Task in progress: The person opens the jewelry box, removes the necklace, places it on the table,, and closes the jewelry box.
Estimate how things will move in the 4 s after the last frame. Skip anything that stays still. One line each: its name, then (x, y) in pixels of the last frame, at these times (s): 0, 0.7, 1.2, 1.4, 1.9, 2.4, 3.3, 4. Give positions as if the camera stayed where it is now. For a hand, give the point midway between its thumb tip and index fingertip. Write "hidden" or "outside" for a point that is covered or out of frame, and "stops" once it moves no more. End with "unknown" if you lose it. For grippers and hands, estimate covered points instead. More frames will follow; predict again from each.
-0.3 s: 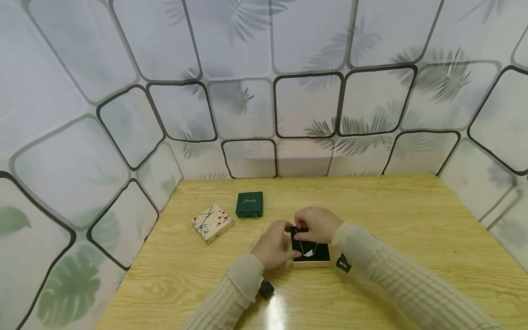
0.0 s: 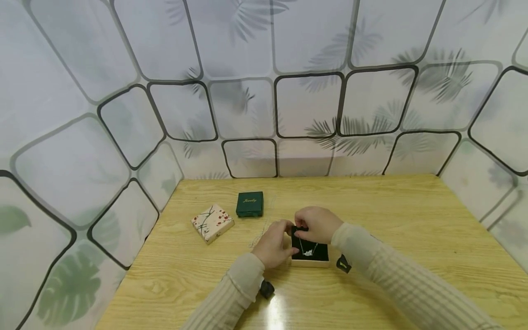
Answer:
black velvet insert pad: (309, 246) (307, 243) (305, 242) (303, 240) (302, 236) (303, 236) (303, 237) (301, 232)
silver pendant necklace: (308, 251) (308, 246) (308, 244) (305, 242) (305, 241) (303, 236) (306, 234) (310, 234)
left hand: (297, 238) (294, 230) (292, 228) (294, 227) (293, 223) (292, 223) (291, 221) (288, 218)
right hand: (298, 232) (298, 232) (297, 232) (297, 229) (298, 220) (302, 212) (309, 210) (314, 218)

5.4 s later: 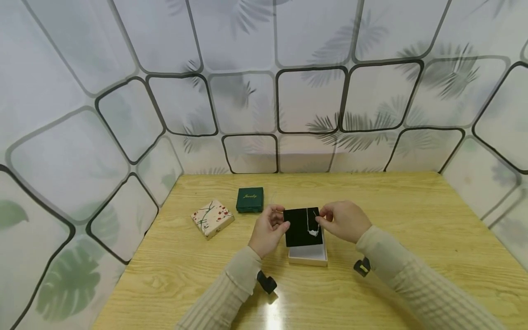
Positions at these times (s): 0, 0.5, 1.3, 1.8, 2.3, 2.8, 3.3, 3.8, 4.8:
silver pendant necklace: (313, 231) (315, 229) (319, 226) (323, 221) (327, 208) (328, 198) (335, 189) (346, 181) (355, 162)
right hand: (318, 219) (321, 217) (321, 208) (324, 203) (328, 193) (334, 184) (341, 173) (347, 159) (359, 146)

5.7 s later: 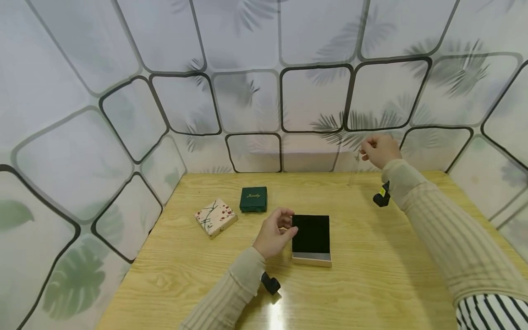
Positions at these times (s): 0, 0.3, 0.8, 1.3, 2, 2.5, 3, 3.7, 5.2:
silver pendant necklace: (356, 160) (358, 168) (357, 183) (356, 201) (359, 219) stops
left hand: (296, 221) (296, 221) (297, 221) (298, 222) (299, 223) (299, 223) (297, 220) (297, 217) (301, 243)
right hand: (361, 146) (363, 153) (362, 170) (360, 193) (367, 225) (368, 235) (335, 222) (325, 229) (322, 239)

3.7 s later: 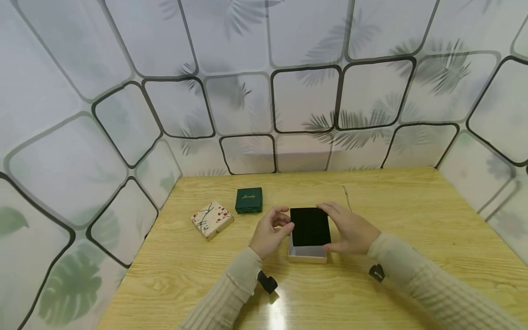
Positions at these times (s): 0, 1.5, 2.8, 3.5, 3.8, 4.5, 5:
black velvet insert pad: (310, 226) (308, 237) stops
left hand: (291, 216) (296, 241) unknown
right hand: (318, 226) (316, 236) (316, 238) (316, 237) (316, 237) stops

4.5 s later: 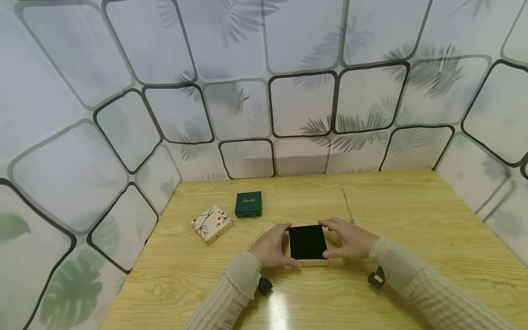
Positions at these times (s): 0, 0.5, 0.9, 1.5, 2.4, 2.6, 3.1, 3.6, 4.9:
left hand: (296, 242) (296, 242) (296, 242) (296, 243) (302, 244) (301, 246) (301, 247) (299, 241) (229, 216)

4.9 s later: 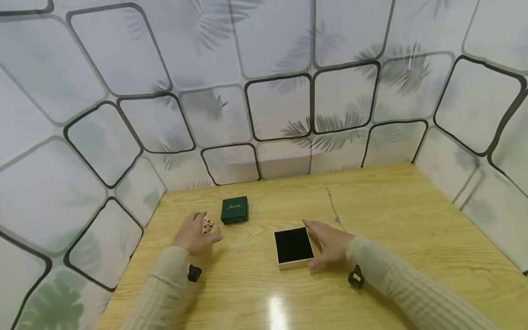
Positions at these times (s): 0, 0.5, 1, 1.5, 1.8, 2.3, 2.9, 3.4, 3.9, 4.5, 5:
floral box lid: (206, 226) (200, 231) (199, 232) (198, 231) (197, 230) (201, 224) (222, 221) (248, 228) (264, 237) (271, 242) (276, 243)
left hand: (214, 222) (196, 234) (193, 238) (193, 237) (191, 236) (196, 228) (217, 225) (242, 231) (258, 238) (264, 241) (270, 243)

